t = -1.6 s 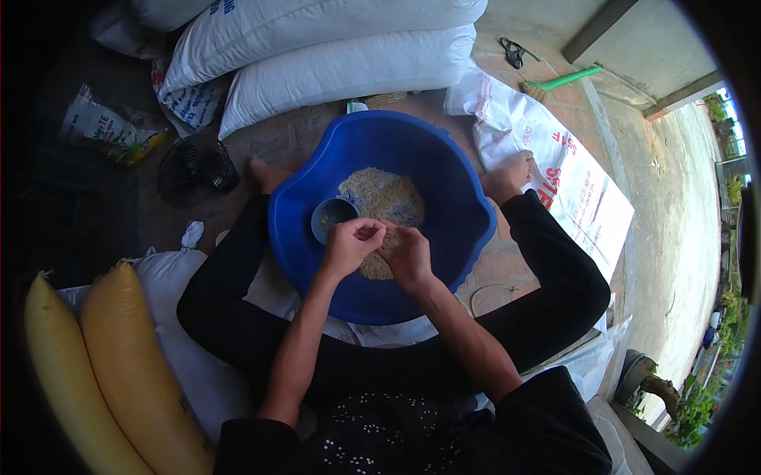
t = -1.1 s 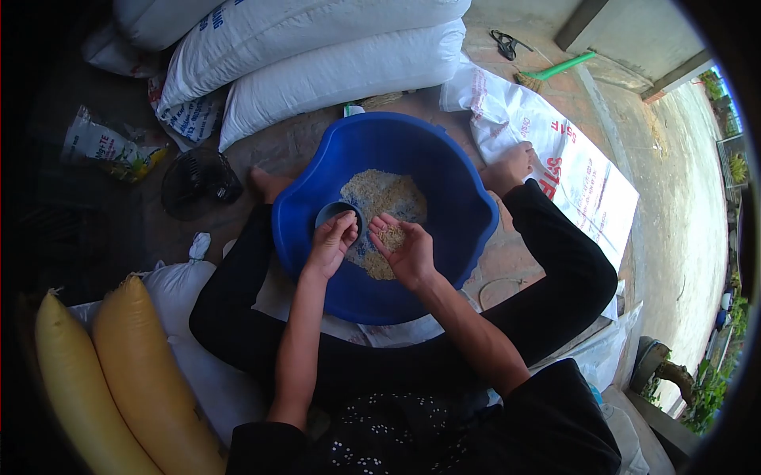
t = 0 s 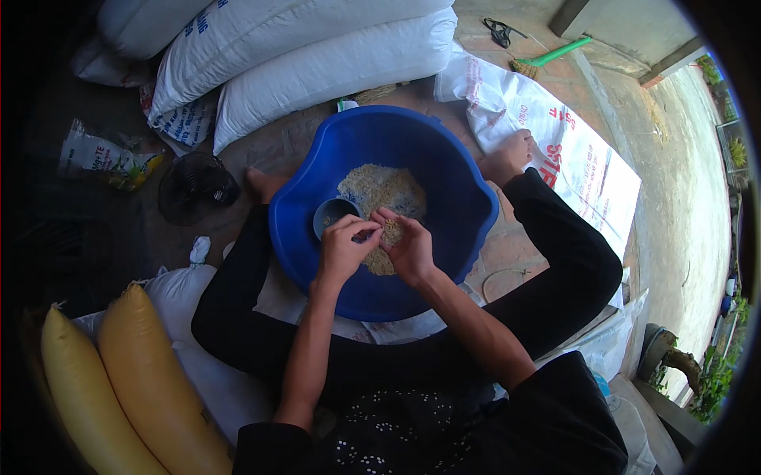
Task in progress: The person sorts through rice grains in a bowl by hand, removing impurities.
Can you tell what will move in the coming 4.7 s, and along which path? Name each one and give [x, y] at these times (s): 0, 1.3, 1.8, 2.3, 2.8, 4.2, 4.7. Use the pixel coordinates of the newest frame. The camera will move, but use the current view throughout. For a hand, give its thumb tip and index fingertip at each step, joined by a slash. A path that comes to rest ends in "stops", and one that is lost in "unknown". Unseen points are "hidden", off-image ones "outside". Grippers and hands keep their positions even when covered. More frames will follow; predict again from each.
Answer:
left hand: [378, 233]/[376, 224] [340, 218]/[336, 215] [380, 227]/[380, 218] [383, 231]/[381, 222] [377, 226]/[375, 222] [346, 217]/[342, 215] [382, 228]/[384, 218]

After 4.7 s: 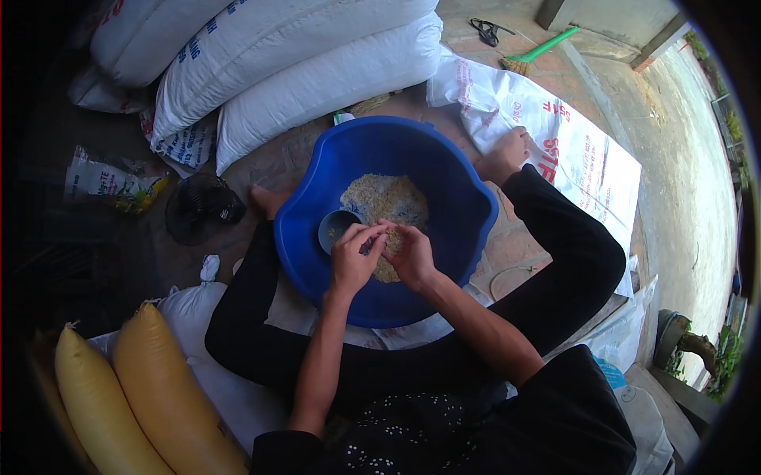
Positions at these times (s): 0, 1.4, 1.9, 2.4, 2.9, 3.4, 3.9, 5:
left hand: [383, 236]/[384, 226] [344, 224]/[351, 220] [341, 223]/[342, 220] [384, 237]/[384, 226] [386, 240]/[386, 233] [373, 230]/[376, 229] [345, 228]/[343, 225] [398, 245]/[396, 236]

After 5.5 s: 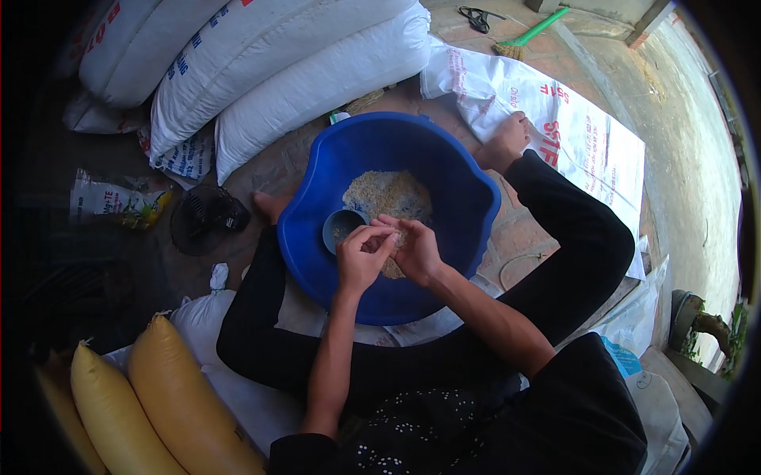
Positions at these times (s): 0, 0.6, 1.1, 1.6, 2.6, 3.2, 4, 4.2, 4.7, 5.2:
left hand: [393, 236]/[390, 229] [352, 226]/[347, 220] [384, 241]/[382, 227] [385, 242]/[383, 231] [375, 234]/[384, 232] [341, 228]/[340, 228] [322, 228]/[319, 227] [344, 220]/[344, 218] [394, 245]/[394, 231] [390, 239]/[388, 233]

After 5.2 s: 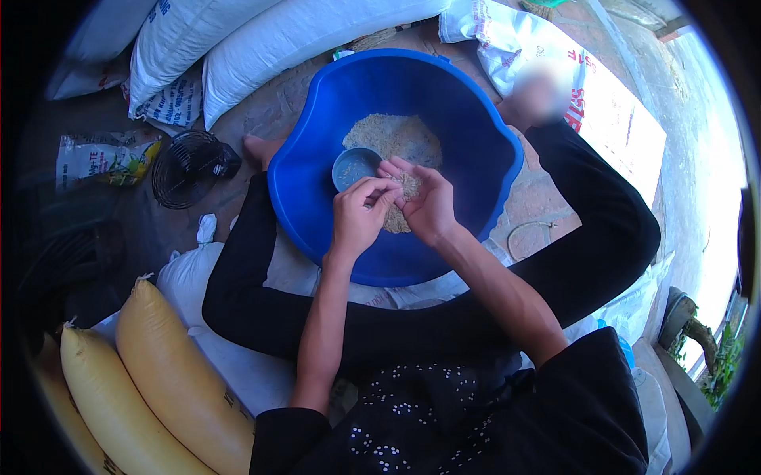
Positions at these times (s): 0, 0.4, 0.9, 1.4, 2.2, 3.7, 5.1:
left hand: [398, 191]/[395, 184] [343, 171]/[339, 165] [387, 183]/[389, 172] [392, 189]/[392, 179] [421, 205]/[417, 198] [398, 192]/[394, 176] [378, 178]/[383, 175]
right hand: [422, 168]/[393, 159] [429, 169]/[408, 159] [415, 171]/[393, 164] [407, 177]/[386, 172] [428, 163]/[405, 159] [428, 160]/[395, 149] [419, 164]/[389, 156]

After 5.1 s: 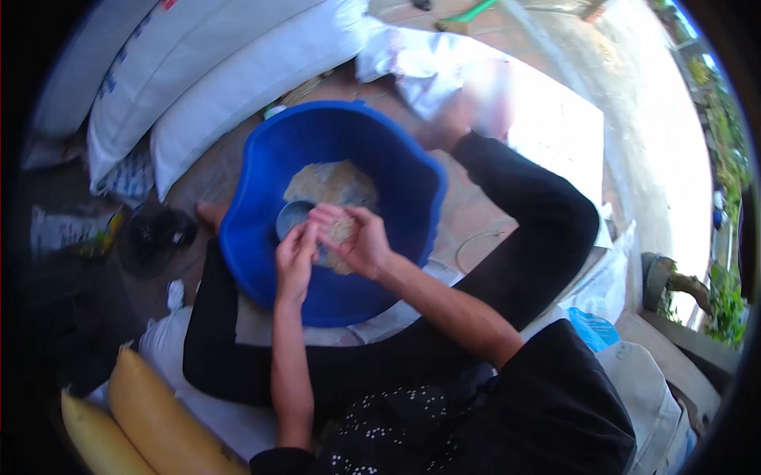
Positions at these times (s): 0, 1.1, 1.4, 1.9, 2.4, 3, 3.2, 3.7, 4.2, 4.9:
left hand: [312, 228]/[318, 224] [330, 241]/[329, 230] [343, 244]/[338, 231] [344, 241]/[341, 230] [312, 228]/[321, 225] [342, 236]/[335, 221] [341, 237]/[335, 223] [334, 234]/[330, 225] [301, 225]/[309, 218] [339, 239]/[339, 223]

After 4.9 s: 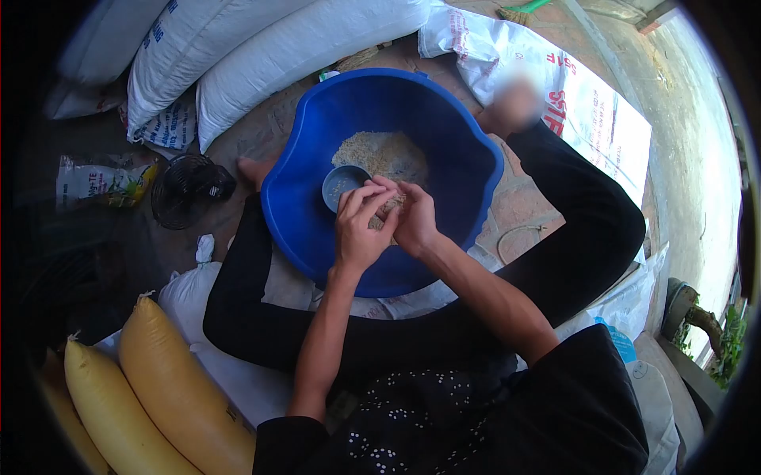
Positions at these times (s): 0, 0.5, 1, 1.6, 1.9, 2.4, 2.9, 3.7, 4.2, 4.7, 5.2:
left hand: [391, 208]/[393, 191] [394, 209]/[396, 195] [393, 209]/[394, 198] [380, 197]/[380, 198] [382, 198]/[380, 197] [338, 185]/[344, 188] [386, 213]/[385, 197] [383, 204]/[381, 199] [351, 191]/[364, 191] [356, 190]/[360, 187] [383, 212]/[382, 199]

